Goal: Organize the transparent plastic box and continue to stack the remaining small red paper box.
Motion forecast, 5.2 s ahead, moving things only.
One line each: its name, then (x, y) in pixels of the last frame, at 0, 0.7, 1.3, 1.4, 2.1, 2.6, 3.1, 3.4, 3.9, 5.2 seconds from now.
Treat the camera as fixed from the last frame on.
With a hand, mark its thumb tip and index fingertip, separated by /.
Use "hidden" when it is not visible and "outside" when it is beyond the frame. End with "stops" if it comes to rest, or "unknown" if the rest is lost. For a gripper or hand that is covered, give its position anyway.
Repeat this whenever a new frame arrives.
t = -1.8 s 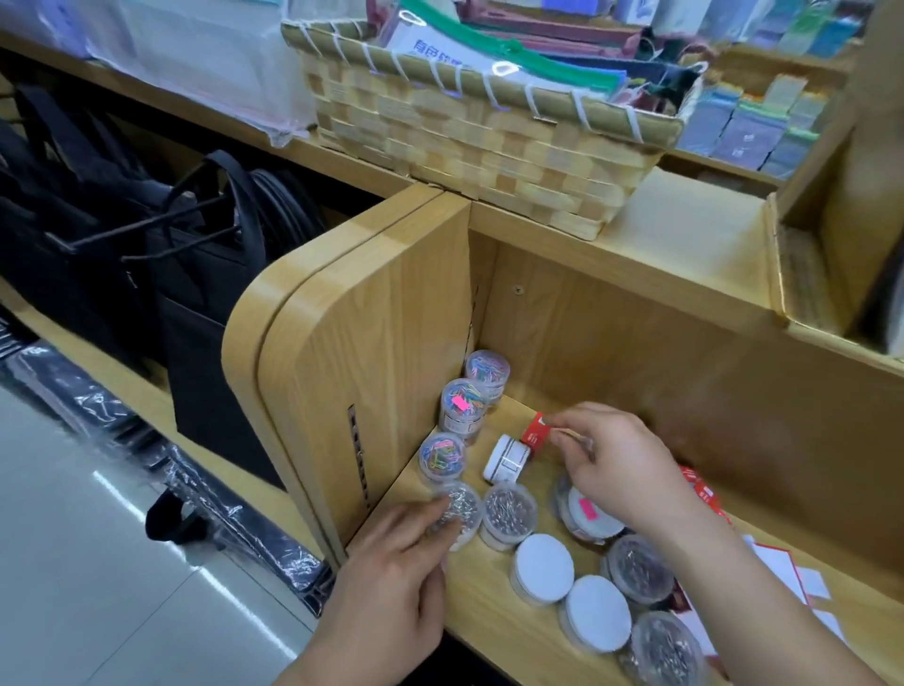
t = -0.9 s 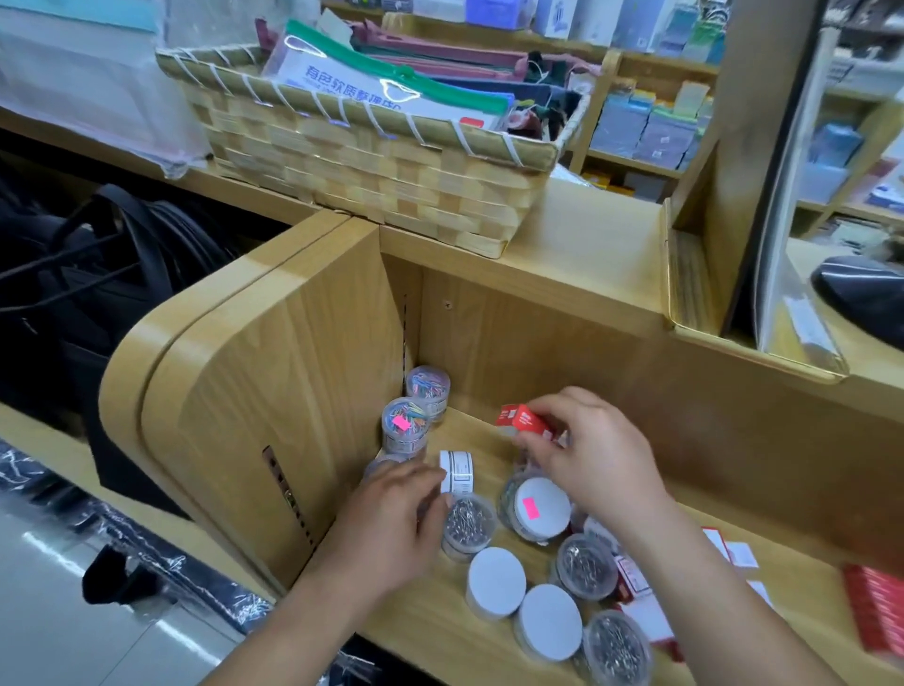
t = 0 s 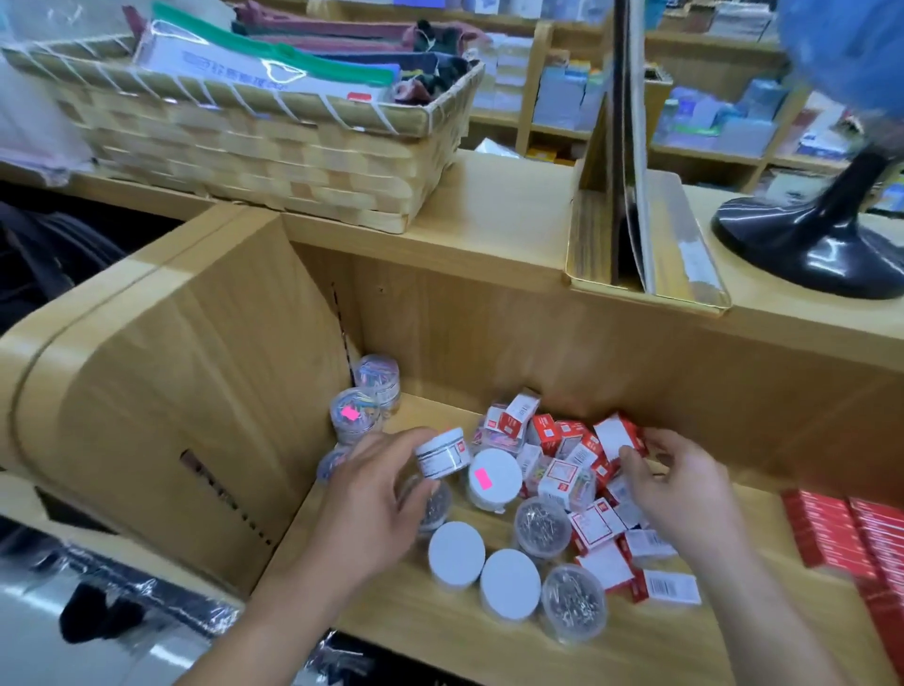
white-lidded jar with pink sticker: (442, 453) (467, 451) (483, 413) (464, 402) (435, 409) (418, 412) stops
white-lidded jar: (456, 553) (456, 553) (452, 549) (416, 499) (410, 412) (423, 389) stops
white-lidded jar with pink sticker: (494, 478) (494, 478) (494, 478) (494, 478) (494, 478) (496, 475) (476, 452) (410, 443) (397, 454) (397, 454)
clear tub of silver clips: (367, 520) (367, 520) (367, 520) (367, 520) (367, 520) (367, 520) hidden hidden hidden (375, 544)
left hand: (429, 486)/(437, 436) (439, 500)/(439, 446) (460, 574)/(466, 518) (428, 534)/(422, 481) (411, 432)/(409, 400) (423, 402)/(425, 377) (412, 560)/(413, 507) (409, 586)/(414, 534) (396, 530)/(400, 511) (368, 520)/(377, 512)
right hand: (625, 454)/(635, 443) (458, 478)/(471, 415) (474, 440)/(490, 393) (454, 424)/(468, 377) (461, 395)/(462, 381) (476, 491)/(493, 446) (465, 483)/(474, 445) (401, 459)/(410, 426) (468, 440)/(463, 421) (500, 502)/(468, 475)

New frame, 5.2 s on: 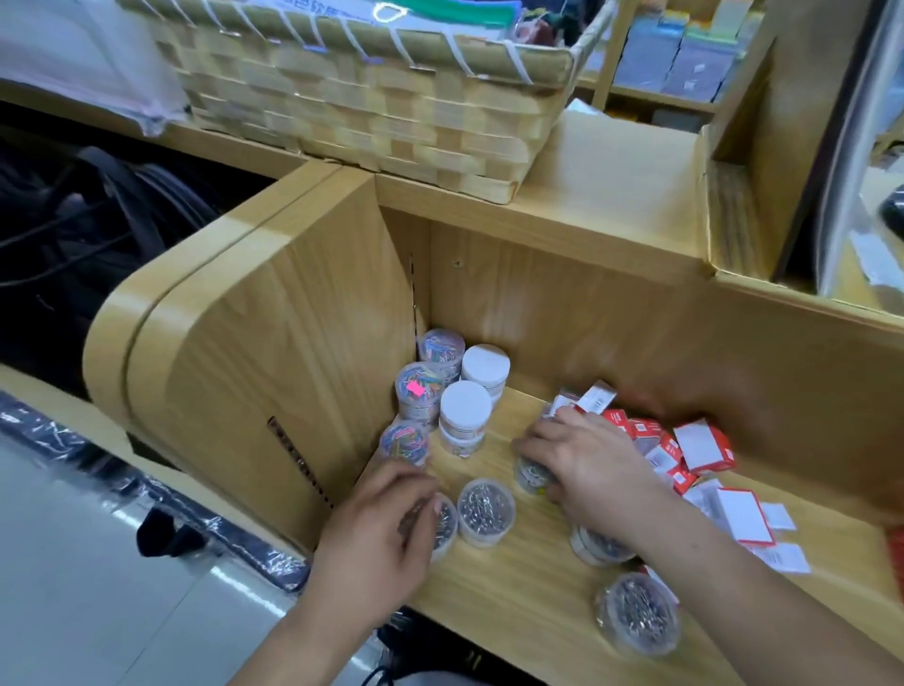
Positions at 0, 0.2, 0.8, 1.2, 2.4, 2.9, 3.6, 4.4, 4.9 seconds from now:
clear tub of colored paper clips: (534, 468) (529, 441) (401, 434) stops
clear tub of silver clips: (435, 523) (425, 525) (418, 525) (453, 534) (485, 464) (539, 373) stops
clear tub of silver clips: (484, 511) (484, 511) (484, 511) (502, 511) (524, 397) stops
clear tub of silver clips: (599, 545) (599, 545) (599, 545) (599, 545) (599, 545) (599, 545) (607, 529) (529, 456) (508, 433)
clear tub of silver clips: (638, 612) (638, 612) (638, 612) (638, 612) (638, 612) (638, 612) (638, 612) (501, 533) (501, 488)
left hand: (432, 500)/(441, 492) (417, 525)/(421, 499) (420, 554)/(413, 511) (461, 581)/(449, 533) (497, 498)/(472, 464) (544, 394)/(523, 374) (561, 578)/(557, 567) (513, 582)/(492, 518) (507, 523)/(497, 483)
right hand: (563, 497)/(530, 464) (518, 469)/(516, 422) (402, 466)/(402, 436) (490, 549)/(486, 487) (515, 417)/(525, 397) (596, 441)/(605, 430) (589, 567)/(593, 525) (522, 475)/(521, 435) (535, 469)/(532, 448)

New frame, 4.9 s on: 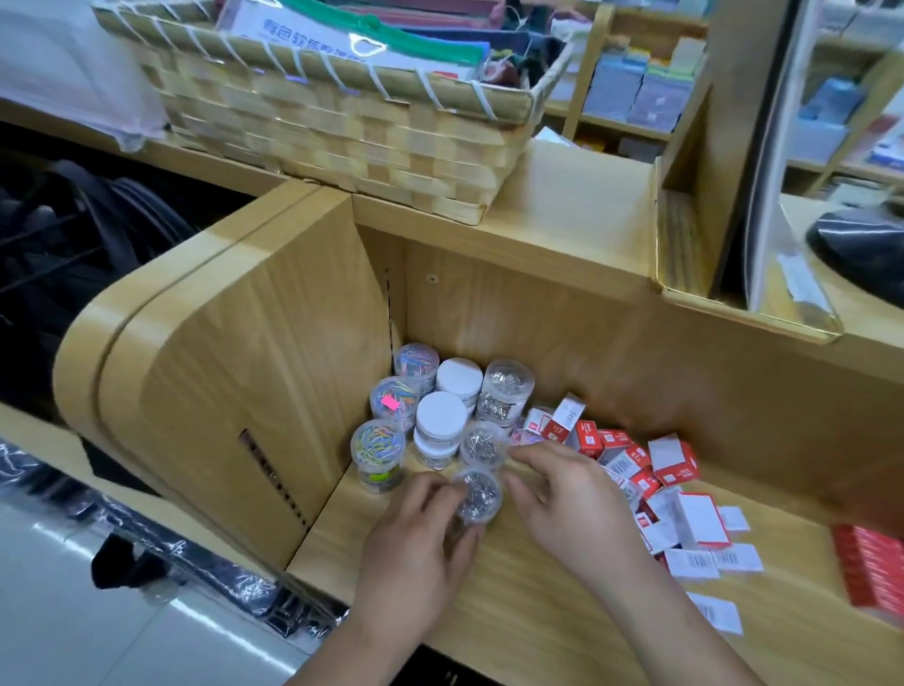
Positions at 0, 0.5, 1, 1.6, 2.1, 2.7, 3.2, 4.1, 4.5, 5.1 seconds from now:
clear plastic box of pink pins: (533, 444) (533, 444) hidden hidden (568, 455) (588, 494) (590, 500) (575, 510) (543, 567) (451, 608)
clear plastic box with red-white label: hidden hidden (601, 493) (649, 523) (650, 525) hidden hidden (686, 518) (638, 545) (505, 594)
clear plastic box with red-white label: hidden hidden hidden hidden hidden (671, 557) (652, 578) (676, 568) stops
small red and white paper box: (715, 612) (715, 612) (644, 598) (683, 608) (671, 613) (669, 685) stops
small red and white paper box: hidden (694, 563) (643, 540) (724, 571) (706, 579) (707, 648) stops
small red and white paper box: hidden hidden hidden (718, 632) (733, 654) (751, 679) stops
small red and white paper box: (564, 417) (564, 417) (567, 414) (598, 434) (603, 454) (607, 461) stops
left hand: (482, 533)/(472, 493) (472, 531)/(464, 477) (577, 474)/(579, 412) (606, 501)/(619, 435) (627, 542)/(641, 475) (635, 574)/(659, 499) (589, 549)/(591, 479) (553, 539)/(565, 473) (572, 618)/(540, 541) (433, 653)/(447, 580)
right hand: (508, 478)/(506, 458) (498, 500)/(493, 466) (597, 561)/(615, 491) (662, 570)/(666, 495) (647, 559)/(653, 532) (666, 563)/(659, 529) (620, 568)/(633, 523) (696, 529)/(708, 495) (652, 552)/(657, 521) (522, 563)/(508, 571)

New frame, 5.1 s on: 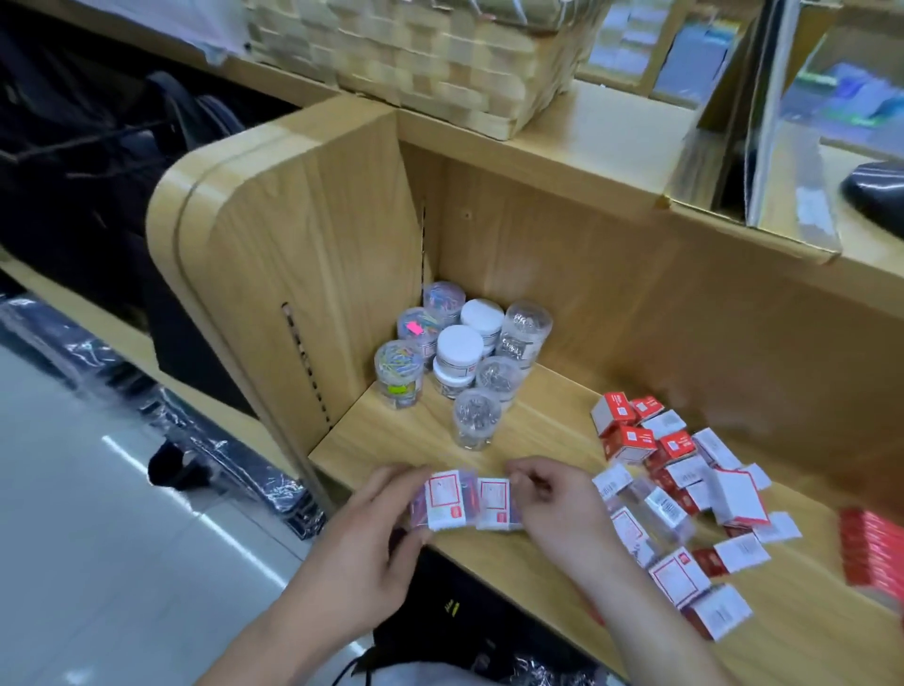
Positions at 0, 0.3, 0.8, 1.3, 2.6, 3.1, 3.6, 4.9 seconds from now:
clear plastic box of pink pins: (444, 501) (492, 501) (509, 492) (535, 452) (553, 372) stops
clear plastic box with red-white label: (494, 504) (510, 512) (523, 513) (530, 475) (542, 389) stops
clear plastic box with red-white label: (630, 535) (630, 535) (630, 535) (630, 535) (630, 535) (634, 535) (637, 536) (552, 461)
left hand: (422, 530)/(442, 471) (468, 521)/(496, 477) (474, 506)/(501, 475) (464, 471)/(475, 450) (488, 406)/(496, 394) (526, 461)/(539, 440) (648, 618)/(657, 513) (498, 488)/(512, 440)
right hand: (514, 479)/(500, 481) (530, 483)/(507, 476) (504, 533)/(506, 468) (511, 482)/(553, 429) (546, 406)/(557, 367) (578, 433)/(583, 414) (637, 604)/(647, 551) (542, 478)/(562, 462)

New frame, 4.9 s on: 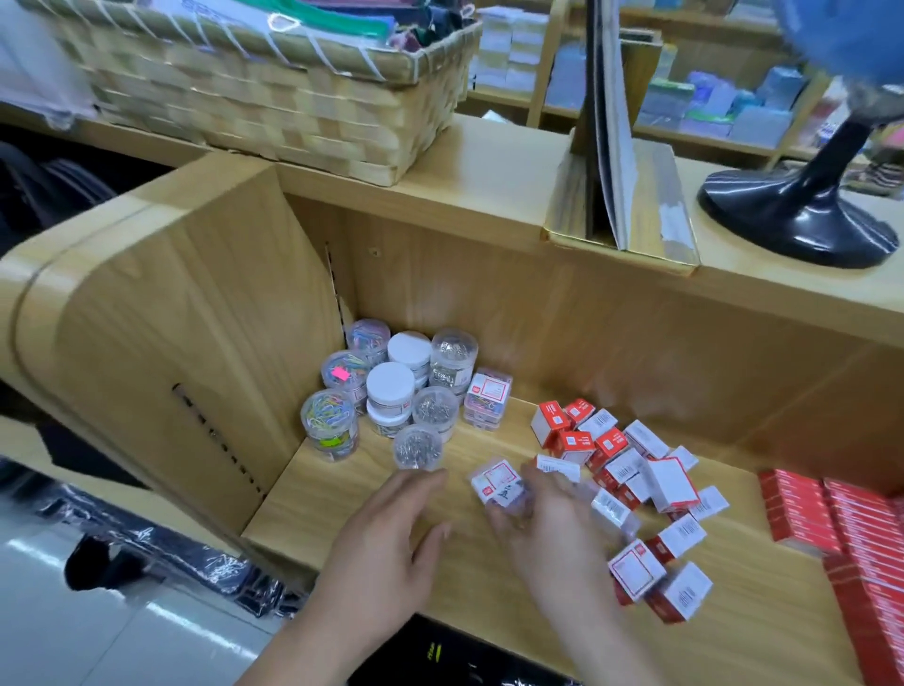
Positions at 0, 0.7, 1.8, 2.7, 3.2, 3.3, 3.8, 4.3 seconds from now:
clear plastic box with red-white label: (499, 485) (464, 445) (464, 458) stops
clear plastic box with red-white label: (612, 512) (612, 512) (566, 525) (485, 449) (471, 440) stops
small red and white paper box: hidden (594, 596) (594, 596) (594, 596) (594, 596) (594, 596) (591, 598) (513, 526)
small red and white paper box: (636, 570) (636, 570) (636, 570) (636, 570) (636, 570) (636, 570) (637, 570) (656, 567)
left hand: (446, 529)/(452, 477) (420, 535)/(428, 510) (529, 536)/(545, 489) (430, 518)/(444, 466) (397, 516)/(411, 475) (406, 519)/(422, 486) (603, 629)/(606, 580) (525, 561)/(519, 522)
right hand: (490, 506)/(508, 485) (442, 458)/(464, 442) (605, 536)/(603, 515) (475, 483)/(482, 455) (447, 467)/(472, 431) (450, 473)/(474, 430) (643, 600)/(654, 567) (530, 448)/(541, 400)

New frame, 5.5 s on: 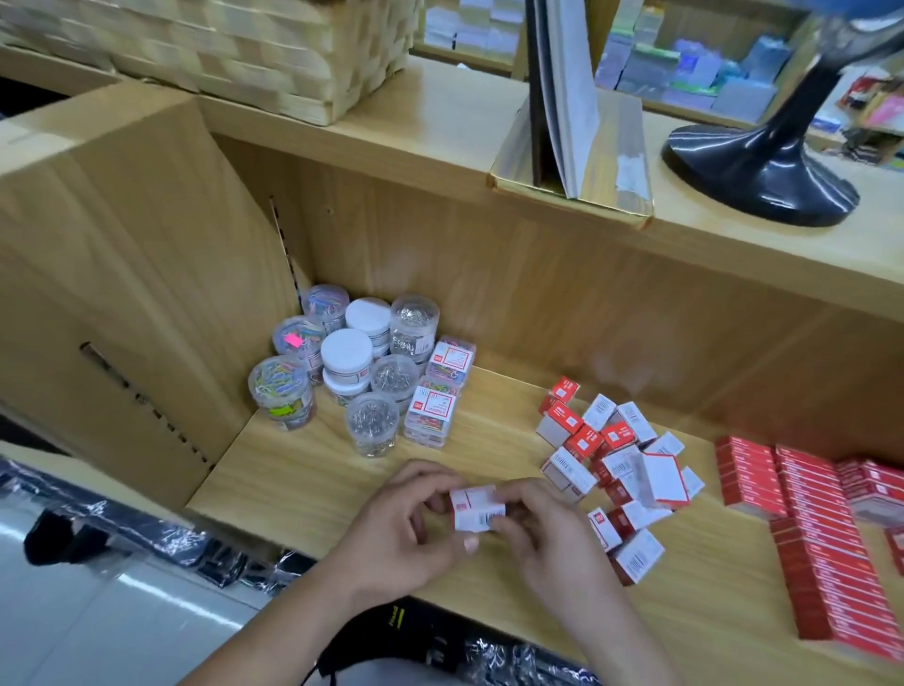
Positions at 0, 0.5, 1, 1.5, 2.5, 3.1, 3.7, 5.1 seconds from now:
small red and white paper box: (477, 508) (490, 512) (565, 520) (673, 535) (462, 505) (500, 394) (498, 369) (506, 368)
small red and white paper box: (605, 529) (605, 529) (605, 529) (608, 540) (449, 529) (487, 411) (488, 384) (498, 386)
small red and white paper box: (637, 556) (637, 556) (637, 556) (637, 556) (637, 556) hidden hidden (544, 513)
small red and white paper box: (568, 474) (568, 474) (568, 474) (568, 474) (568, 474) hidden hidden (584, 549)
left hand: (471, 535)/(468, 486) (478, 538)/(475, 501) (554, 534)/(530, 535) (598, 565)/(597, 533) (440, 539)/(453, 498) (440, 466)/(448, 437) (442, 454)/(449, 431) (518, 536)/(521, 498)
right hand: (499, 525)/(494, 511) (495, 518)/(501, 480) (559, 520)/(585, 491) (680, 564)/(684, 536) (474, 561)/(462, 497) (495, 421)/(506, 389) (503, 397)/(500, 387) (577, 582)/(602, 537)

